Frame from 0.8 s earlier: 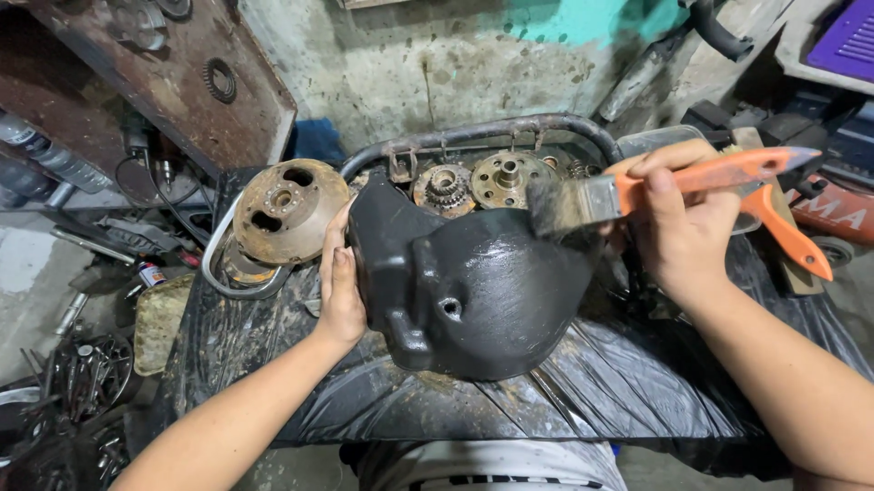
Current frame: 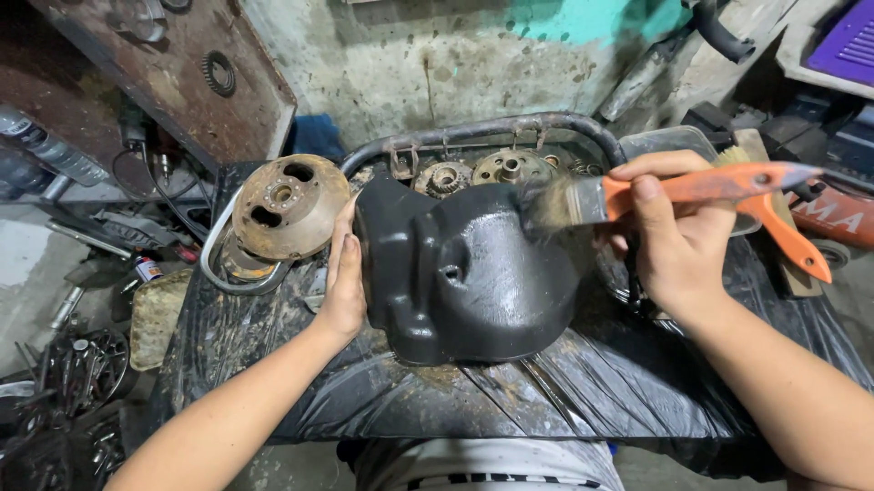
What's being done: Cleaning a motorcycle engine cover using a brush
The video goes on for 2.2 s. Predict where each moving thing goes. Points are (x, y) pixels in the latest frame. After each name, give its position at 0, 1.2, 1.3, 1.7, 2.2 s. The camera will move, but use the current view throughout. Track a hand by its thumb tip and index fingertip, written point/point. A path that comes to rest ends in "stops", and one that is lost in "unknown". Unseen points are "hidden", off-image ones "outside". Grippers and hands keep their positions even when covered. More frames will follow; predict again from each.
orange-handled paintbrush: (672, 190) (690, 218) (672, 237) (676, 208) (680, 217)
right hand: (642, 178)/(627, 177) (659, 209)/(645, 210) (641, 235)/(622, 239) (660, 198)/(631, 206) (672, 198)/(642, 207)

